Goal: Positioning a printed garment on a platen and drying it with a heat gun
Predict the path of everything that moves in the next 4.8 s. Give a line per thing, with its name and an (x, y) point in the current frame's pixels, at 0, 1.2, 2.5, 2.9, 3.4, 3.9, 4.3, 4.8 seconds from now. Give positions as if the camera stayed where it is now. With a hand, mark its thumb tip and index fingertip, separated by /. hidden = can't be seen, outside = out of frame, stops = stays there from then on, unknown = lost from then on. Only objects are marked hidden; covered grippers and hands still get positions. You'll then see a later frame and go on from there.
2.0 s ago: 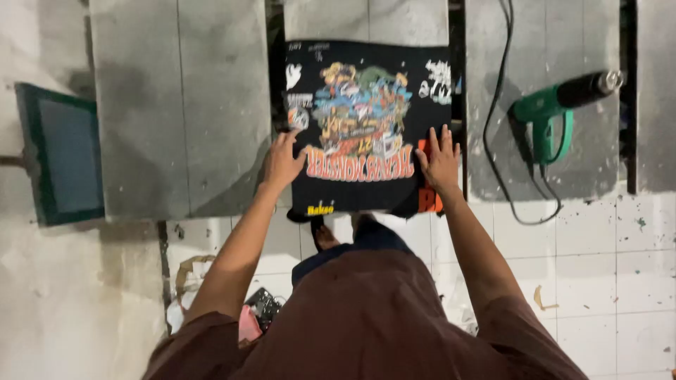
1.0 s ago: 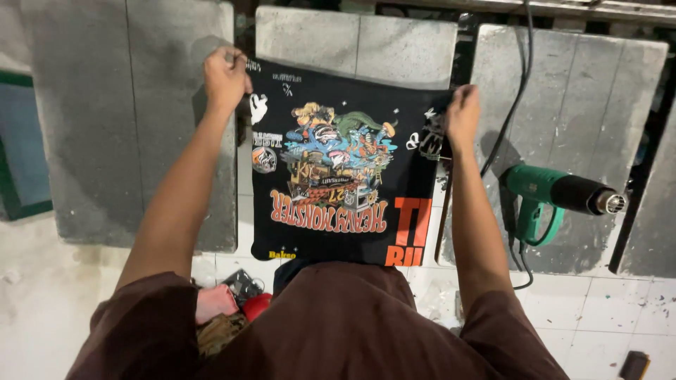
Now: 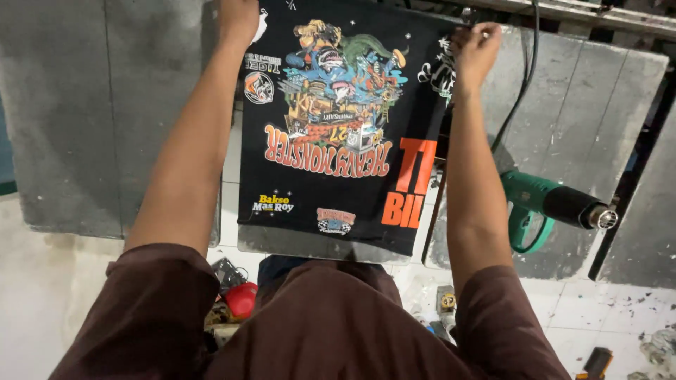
black printed T-shirt: (340, 121) (348, 102) (344, 129) (342, 128) (339, 128) (342, 125) stops
left hand: outside (245, 207)/(242, 205) (242, 230)/(239, 228) (240, 230)/(235, 228) (292, 236)/(287, 197) (254, 234)/(283, 201) (262, 75)/(257, 42) outside
right hand: (478, 28)/(479, 27) (404, 225)/(408, 223) (402, 253)/(404, 254) (398, 251)/(401, 261) (356, 217)/(380, 191) (361, 213)/(377, 186) (403, 118)/(423, 91) (454, 31)/(453, 26)

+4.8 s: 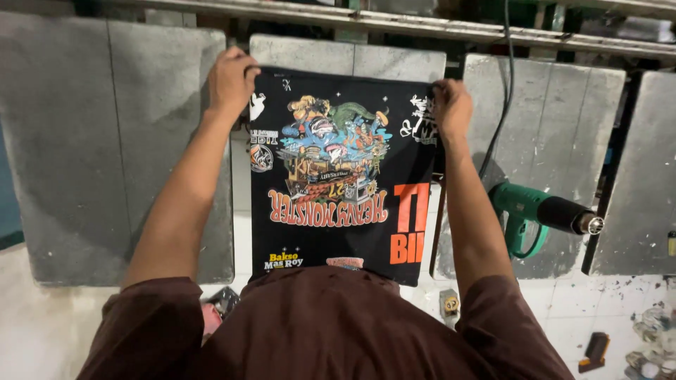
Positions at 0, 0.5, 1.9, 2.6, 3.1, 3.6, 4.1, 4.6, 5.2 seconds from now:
left hand: (259, 70)/(257, 66) (244, 49)/(244, 48) (335, 116)/(320, 73) (313, 87)/(310, 59) (301, 176)/(282, 135) (316, 224)/(300, 192) (313, 223)/(300, 193) (322, 224)/(317, 197) (382, 224)/(383, 186)
right hand: (437, 89)/(435, 85) (448, 76)/(444, 73) (364, 114)/(390, 81) (303, 126)/(316, 88) (394, 119)/(419, 96) (333, 236)/(350, 204) (405, 208)/(440, 191) (429, 209)/(433, 208) (417, 221)/(422, 208)

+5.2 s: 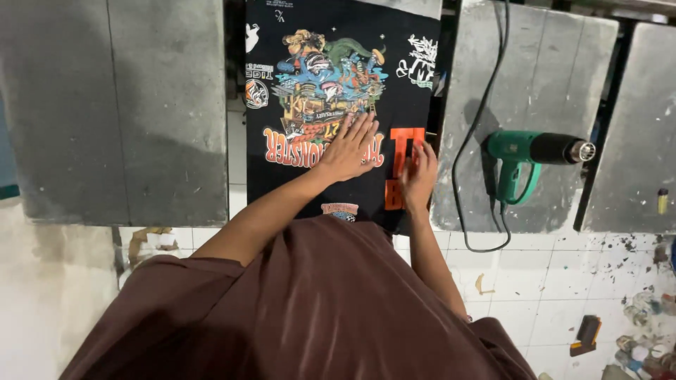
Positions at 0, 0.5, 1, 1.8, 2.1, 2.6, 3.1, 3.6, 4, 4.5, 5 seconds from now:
left hand: (376, 163)/(378, 122) (353, 185)/(355, 170) (319, 151)/(313, 122) (297, 156)/(282, 122) (298, 154)/(282, 123) (298, 154)/(284, 125) (299, 155)/(291, 127) (298, 151)/(290, 124) (295, 149)/(287, 122) stops
right hand: (410, 159)/(416, 142) (333, 96)/(342, 64) (330, 156)/(344, 120) (359, 184)/(378, 157) (415, 162)/(431, 154) (426, 164)/(428, 168) (356, 149)/(376, 124) (375, 144)/(404, 119) (379, 132)/(412, 112) (378, 70)/(413, 40) (382, 46)/(422, 23)

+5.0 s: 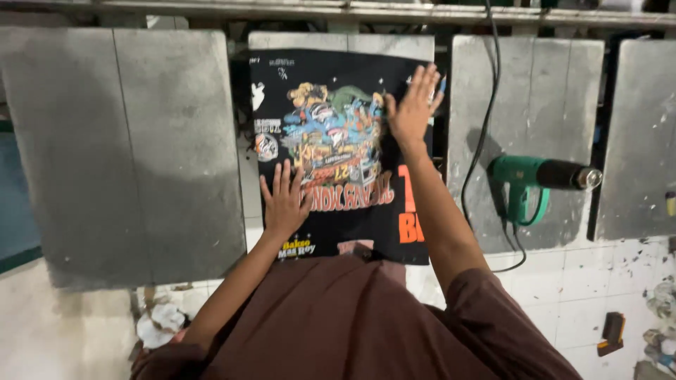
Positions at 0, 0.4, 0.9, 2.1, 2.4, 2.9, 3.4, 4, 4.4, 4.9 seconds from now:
green and black heat gun: (526, 174) (526, 174) (526, 174) (526, 174) (526, 174) (526, 174) (526, 174) (518, 177) (515, 171) (502, 191)
left hand: (313, 192)/(302, 166) (312, 195)/(298, 168) (309, 194)/(296, 165) (309, 200)/(299, 173) (316, 215)/(300, 178) (321, 245)/(298, 184) (323, 250)/(298, 187) (316, 215)/(304, 187) (313, 209)/(301, 187) (310, 206)/(299, 184)
right hand: (385, 90)/(422, 66) (289, 150)/(298, 112) (278, 119)/(288, 81) (333, 216)/(337, 187) (365, 226)/(373, 201) (372, 234)/(378, 210) (463, 225)/(484, 214) (496, 193)/(527, 192) (508, 185)/(512, 190) (485, 213)/(490, 208)

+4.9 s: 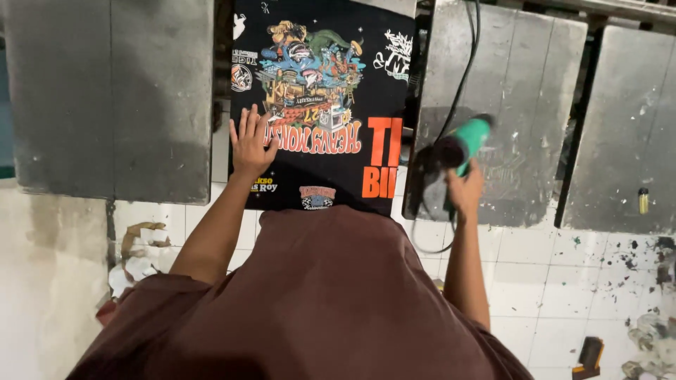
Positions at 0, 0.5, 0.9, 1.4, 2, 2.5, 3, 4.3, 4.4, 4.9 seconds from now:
green and black heat gun: (465, 144) (367, 155) (360, 153) (334, 153) (333, 148) (338, 138) (355, 135) (358, 133) (353, 131) (341, 124)
left hand: (277, 138)/(269, 113) (284, 144)/(266, 113) (280, 151)/(265, 127) (277, 151)/(261, 128) (276, 151)/(262, 129) (278, 153)/(264, 129) (280, 151)/(265, 129) (301, 155)/(283, 126) (299, 159)/(282, 128) (281, 157)/(278, 131)
right hand: (448, 168)/(454, 164) (364, 189)/(361, 180) (354, 182)/(355, 185) (325, 188)/(330, 188) (330, 183)/(331, 179) (332, 171)/(332, 166) (348, 168)/(347, 162) (349, 164)/(349, 162) (345, 163)/(348, 162) (332, 158)/(334, 158)

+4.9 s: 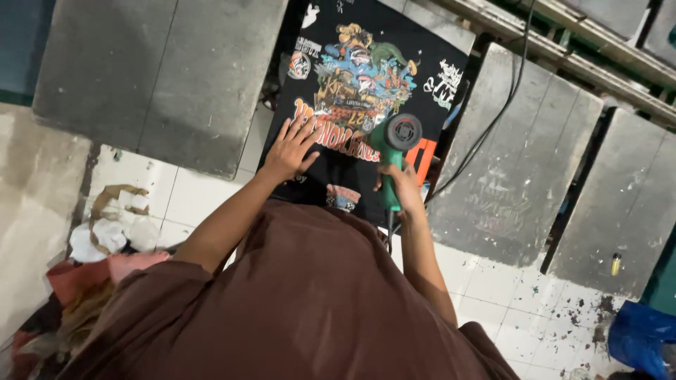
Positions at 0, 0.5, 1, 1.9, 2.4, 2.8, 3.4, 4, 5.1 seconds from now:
green and black heat gun: (395, 138) (379, 141) (353, 151) (358, 139) (338, 139) (332, 128) (334, 116) (329, 100) (315, 109)
left hand: (321, 154)/(324, 128) (318, 155)/(321, 131) (318, 132)/(321, 111) (308, 140)/(316, 116) (296, 129)/(299, 106) (294, 118)/(278, 90) (293, 117)/(279, 92) (294, 117)/(277, 91) (288, 113)/(278, 100)
right hand: (378, 167)/(378, 167) (363, 169)/(362, 165) (345, 180)/(349, 163) (346, 180)/(346, 169) (332, 181)/(330, 170) (325, 172)/(327, 157) (329, 159)/(333, 140) (321, 148)/(322, 136) (309, 156)/(308, 139)

